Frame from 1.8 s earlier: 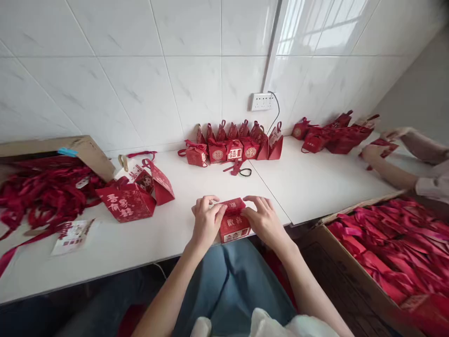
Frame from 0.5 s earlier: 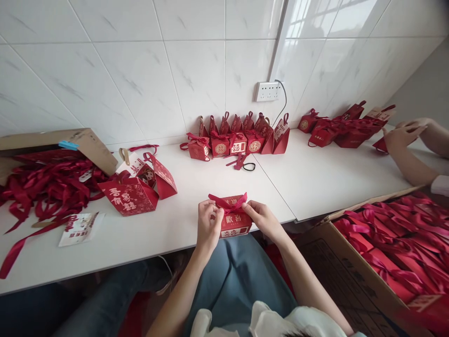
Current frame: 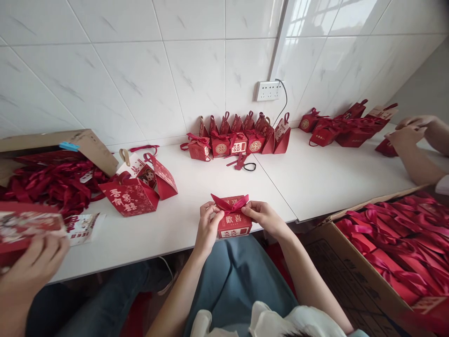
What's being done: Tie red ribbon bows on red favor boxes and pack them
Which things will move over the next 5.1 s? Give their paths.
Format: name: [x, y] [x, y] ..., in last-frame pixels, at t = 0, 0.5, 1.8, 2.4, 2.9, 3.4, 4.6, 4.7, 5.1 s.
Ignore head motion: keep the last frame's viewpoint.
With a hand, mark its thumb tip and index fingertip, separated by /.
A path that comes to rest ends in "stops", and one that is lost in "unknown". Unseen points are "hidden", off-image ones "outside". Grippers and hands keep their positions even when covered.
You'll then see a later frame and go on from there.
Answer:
red favor box with ribbon bow: [233, 217] [233, 218] [236, 218] [237, 218] [237, 217] [233, 215] [236, 216] [237, 217] [247, 219]
left hand: [221, 209]/[221, 217] [218, 210]/[218, 219] [230, 213]/[235, 212] [230, 215]/[235, 214] [231, 215]/[237, 209] [228, 212]/[229, 196] [226, 231]/[222, 244] [226, 240]/[224, 253] [219, 211]/[219, 206]
right hand: [241, 206]/[249, 215] [245, 205]/[249, 215] [244, 197]/[243, 198] [224, 194]/[225, 186] [211, 198]/[221, 197] [243, 227]/[251, 201] [240, 235]/[251, 193] [241, 236]/[252, 193] [252, 243]/[268, 195]

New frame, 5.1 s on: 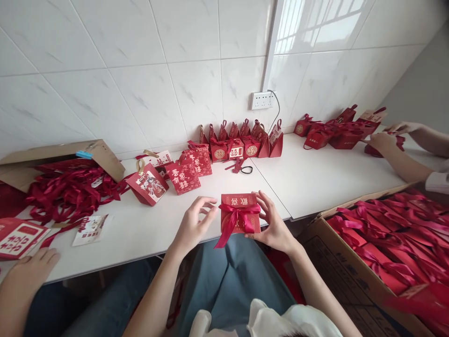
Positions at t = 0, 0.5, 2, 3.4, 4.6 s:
red favor box with ribbon bow: [240, 214] [256, 218] [251, 232] [260, 225] [261, 226]
left hand: [214, 207]/[215, 204] [235, 209]/[236, 209] [236, 240]/[228, 239] [241, 218]/[239, 228] [247, 228]/[234, 235]
right hand: [245, 236]/[259, 192] [261, 245]/[278, 193] [260, 262]/[270, 196] [270, 252]/[280, 190] [270, 255]/[278, 194]

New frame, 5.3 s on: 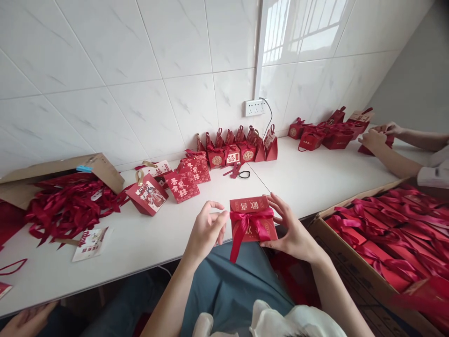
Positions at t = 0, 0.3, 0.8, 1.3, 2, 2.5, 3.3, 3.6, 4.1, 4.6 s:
red favor box with ribbon bow: [253, 219] [254, 218] [263, 213] [296, 213] [385, 223] [433, 237] outside outside outside outside
left hand: [228, 210]/[224, 212] [236, 211]/[231, 217] [262, 227]/[264, 230] [291, 224]/[294, 225] [266, 198]/[267, 195] [260, 199]/[262, 201] [266, 204]/[263, 194] stops
right hand: [261, 242]/[272, 194] [261, 243]/[273, 194] [265, 237]/[295, 196] [291, 237]/[338, 202] [409, 237]/[440, 228] outside/[445, 244] outside unknown

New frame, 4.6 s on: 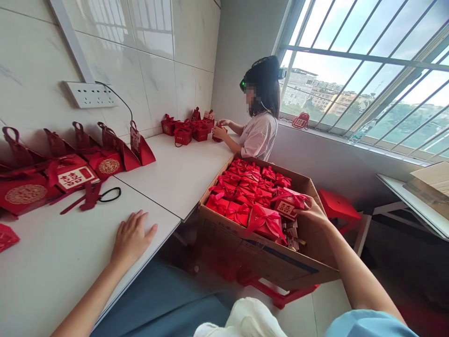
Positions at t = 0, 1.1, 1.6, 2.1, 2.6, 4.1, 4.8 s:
left hand: [153, 224]/[146, 215] [150, 234]/[151, 221] [139, 246]/[136, 226] unknown

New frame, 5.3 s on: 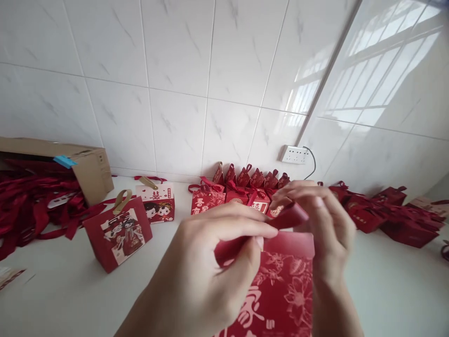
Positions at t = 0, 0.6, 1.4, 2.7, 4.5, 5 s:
red floral favor bag with loop handle: [267, 290] [257, 290] [257, 297] [267, 301] hidden hidden
left hand: [257, 233]/[282, 237] [257, 226]/[274, 199] [257, 225]/[274, 213] [262, 237]/[288, 217] unknown
right hand: [307, 198]/[288, 203] [273, 234]/[263, 223] [275, 236]/[273, 244] [281, 236]/[282, 244] unknown

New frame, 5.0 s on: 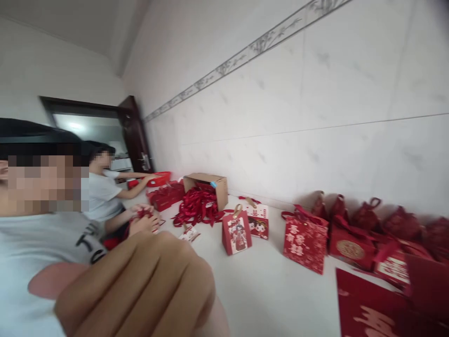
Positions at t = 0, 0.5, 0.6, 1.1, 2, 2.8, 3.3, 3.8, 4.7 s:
red floral favor bag with loop handle: hidden outside [408, 329] [376, 315] [364, 298] outside [402, 242] [403, 257] [434, 223]

